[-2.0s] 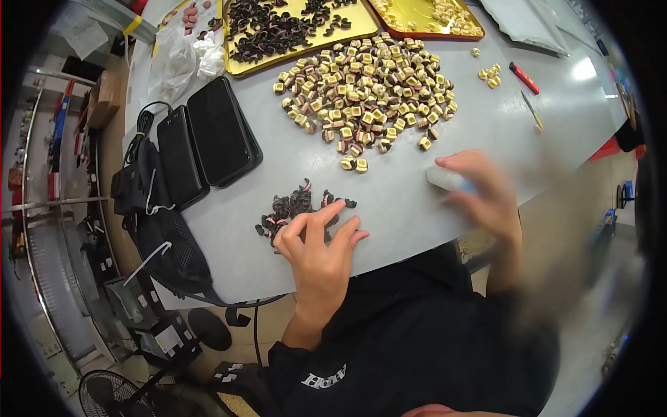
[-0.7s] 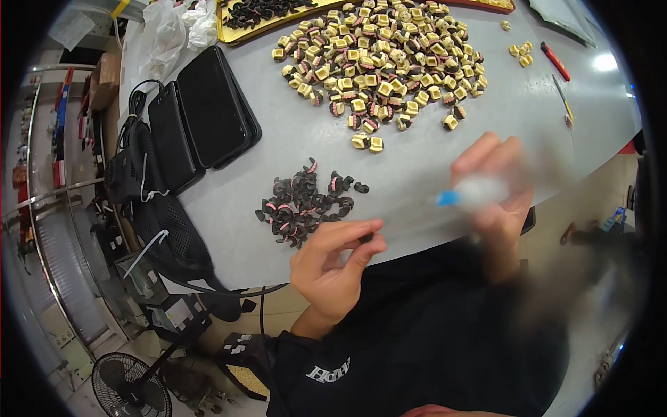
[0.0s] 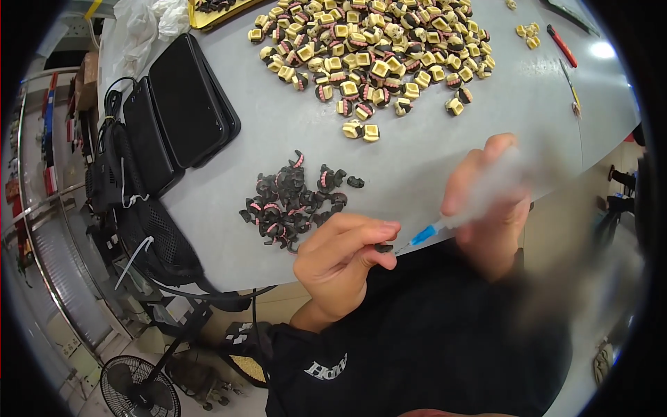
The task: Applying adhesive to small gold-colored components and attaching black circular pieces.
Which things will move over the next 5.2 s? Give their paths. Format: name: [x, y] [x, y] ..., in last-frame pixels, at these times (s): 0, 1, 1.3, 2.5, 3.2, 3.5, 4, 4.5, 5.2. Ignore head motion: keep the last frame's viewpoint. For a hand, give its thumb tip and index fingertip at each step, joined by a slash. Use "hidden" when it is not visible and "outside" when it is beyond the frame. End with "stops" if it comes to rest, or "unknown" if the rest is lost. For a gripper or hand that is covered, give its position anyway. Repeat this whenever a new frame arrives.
small glue bottle with blue needle tip: [479, 194] [483, 200] [494, 193] [530, 170] [504, 118] [510, 121] stops
curved black piece with pink trim: [384, 248] [394, 246] [395, 246] [398, 244] [416, 273] [439, 297] [454, 340] [426, 313] [404, 312]
small pale gold component: hidden hidden hidden hidden hidden hidden hidden [550, 342] [415, 317]
left hand: [389, 243]/[386, 225] [409, 252]/[395, 226] unknown
right hand: [529, 194]/[483, 153] [511, 201]/[476, 162] unknown

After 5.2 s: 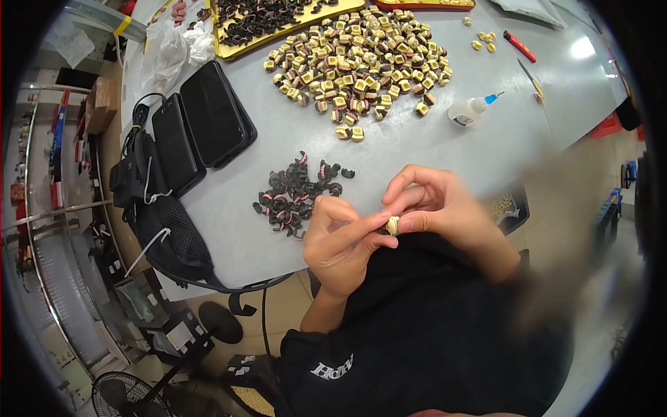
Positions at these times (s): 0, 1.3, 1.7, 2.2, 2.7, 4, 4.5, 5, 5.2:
curved black piece with pink trim: [385, 227] hidden hidden hidden [375, 217] [365, 228] [364, 222] [391, 210] [411, 209]
small pale gold component: [393, 225] [387, 235] [386, 237] [379, 229] [376, 222] [363, 232] [366, 228] [394, 217] [413, 217]
left hand: [401, 244]/[382, 212] [355, 239]/[382, 222] [358, 238]/[381, 224] [352, 231]/[375, 217] [358, 225]/[374, 210] [369, 260]/[356, 224] [377, 240]/[356, 207] [413, 219]/[387, 199] [427, 215]/[405, 198]
right hand: [398, 230]/[390, 200] [394, 239]/[373, 214] [394, 243]/[373, 219] [387, 235]/[368, 220] [380, 222]/[372, 219] [369, 238]/[359, 216] [371, 226]/[367, 210] [421, 202]/[420, 192] [529, 123]/[531, 112]

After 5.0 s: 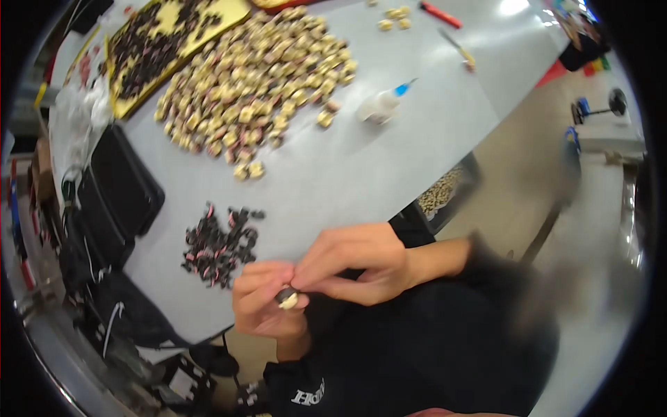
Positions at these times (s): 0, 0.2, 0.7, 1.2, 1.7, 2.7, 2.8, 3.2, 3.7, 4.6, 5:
curved black piece with pink trim: [286, 295] [302, 298] [291, 295] [270, 287] [249, 276] [257, 260] [259, 259] [261, 258] [255, 260] [270, 264] [288, 289]
small pale gold component: [290, 302] [306, 306] [294, 302] [272, 295] [250, 284] [257, 267] [259, 267] [260, 265] [255, 268] [276, 269] [276, 294]
small pinkish-white tissue wad: [468, 66] [468, 66] [463, 62] [310, 264] [305, 265] [310, 245] [316, 252] [309, 249] [302, 245] [443, 121] [478, 83]
left hand: [316, 295]/[276, 284] [326, 297]/[291, 287] [310, 290]/[288, 281] [285, 289]/[269, 270] [261, 280]/[246, 261] [266, 262]/[250, 244] [268, 261]/[252, 243] [269, 261]/[254, 242] [264, 264]/[251, 243] [290, 268]/[259, 249] [315, 306]/[276, 261]
right hand: [323, 272]/[312, 272] [467, 119]/[468, 104] [473, 73]/[474, 63] [299, 285]/[278, 287] [279, 279]/[263, 286] [284, 261]/[266, 260] [287, 263]/[267, 261] [287, 260]/[270, 260] [279, 259]/[261, 265] [410, 151]/[418, 141] [516, 100]/[518, 87]

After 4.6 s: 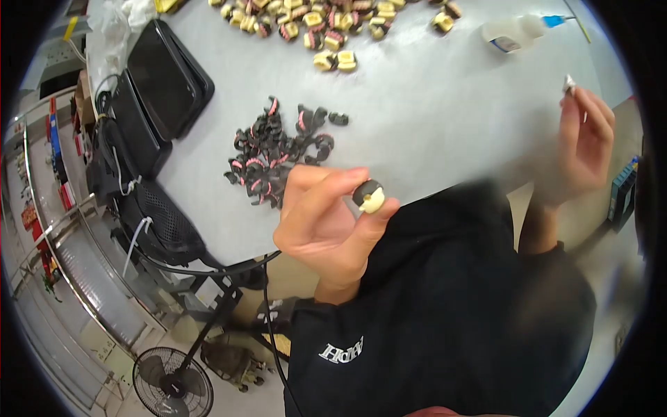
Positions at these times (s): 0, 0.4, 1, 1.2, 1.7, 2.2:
curved black piece with pink trim: [365, 191] [526, 290] hidden hidden outside [443, 379]
small pale gold component: [373, 201] [501, 303] hidden outside outside [478, 373]
small pinkish-white tissue wad: [569, 84] [599, 65] [612, 81] stops
left hand: [392, 203]/[355, 165] [547, 330]/[526, 203] unknown

